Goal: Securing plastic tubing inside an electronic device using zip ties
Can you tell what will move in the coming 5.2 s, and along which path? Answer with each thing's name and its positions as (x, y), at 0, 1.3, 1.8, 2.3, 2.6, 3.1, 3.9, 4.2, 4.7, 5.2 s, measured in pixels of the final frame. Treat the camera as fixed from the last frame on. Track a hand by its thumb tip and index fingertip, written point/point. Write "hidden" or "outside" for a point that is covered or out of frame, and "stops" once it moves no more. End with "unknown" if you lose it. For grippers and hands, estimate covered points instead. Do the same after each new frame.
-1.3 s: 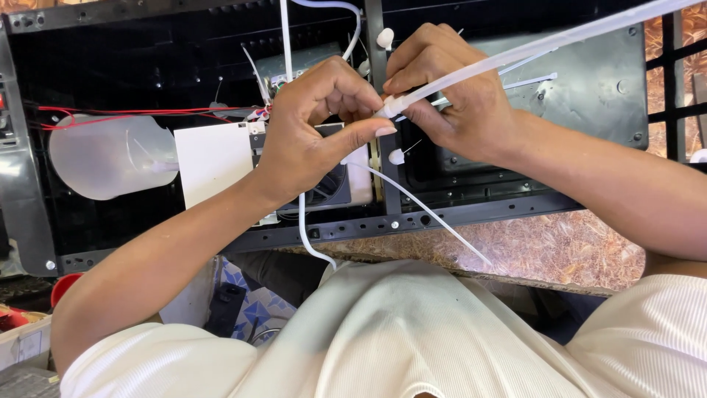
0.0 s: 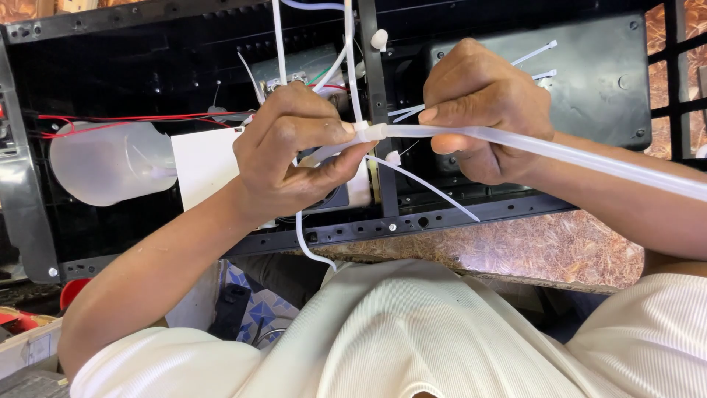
translucent plastic tubing: (486, 134) (472, 104) (468, 106) (469, 114) (469, 105) (383, 42) (418, 70) (387, 104) (347, 97) (350, 59)
white zip tie: (351, 61) (307, 53) (322, 53) (339, 49) (354, 45) (383, 74) hidden hidden hidden (382, 100)
white zip tie: (424, 184) (370, 64) (372, 61) (382, 54) (393, 59) (372, 161) (362, 173) (327, 188) (336, 190) (340, 192)
left hand: (372, 140)/(339, 136) (363, 122)/(331, 126) (363, 119)/(331, 119) (363, 115)/(335, 112) (360, 114)/(339, 105) (348, 90)/(339, 82) (351, 115)/(357, 98) (343, 147)/(331, 131) (334, 132)/(323, 129) (334, 114)/(322, 121)
right hand: (449, 140)/(424, 116) (492, 115)/(443, 119) (481, 104)/(439, 120) (488, 124)/(438, 132) (466, 130)/(435, 123) (392, 80)/(382, 71) (389, 79)/(378, 76) (382, 115)/(394, 119) (393, 109)/(395, 107) (387, 106)/(383, 114)

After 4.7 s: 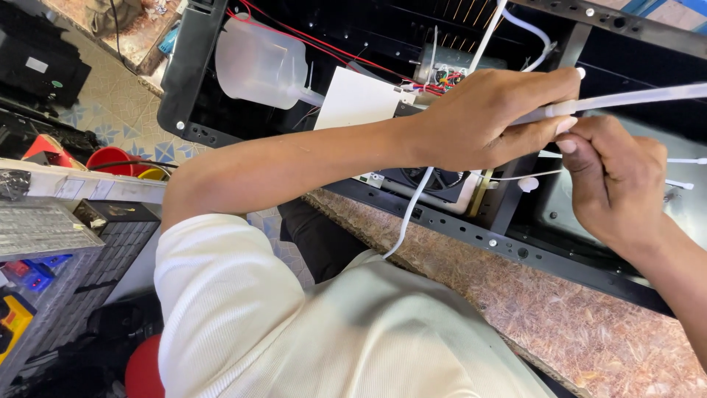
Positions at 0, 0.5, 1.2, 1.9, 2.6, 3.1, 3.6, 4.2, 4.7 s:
translucent plastic tubing: (602, 102) (627, 72) (627, 65) (621, 58) (645, 69) (587, 17) (536, 16) (607, 75) (585, 80)
white zip tie: hidden (567, 126) (565, 124) (666, 62) (685, 97) hidden hidden hidden hidden
white zip tie: (519, 177) (518, 181) (520, 186) (560, 147) (586, 170) (581, 117) (554, 115) (556, 126) (516, 115)
left hand: (564, 126)/(546, 120) (574, 111)/(542, 114) (592, 105)/(551, 122) (590, 51)/(584, 83) (588, 100)/(570, 100) (587, 33)/(568, 17) (571, 16)/(566, 17) (561, 67)/(586, 52) (528, 41)/(570, 27)
right hand: (568, 139)/(564, 138) (573, 132)/(555, 139) (576, 132)/(552, 132) (679, 75)/(636, 79) (674, 64)/(652, 71) (663, 71)/(665, 54) (683, 73)/(676, 71) (607, 94)/(609, 76) (591, 106)/(592, 102)

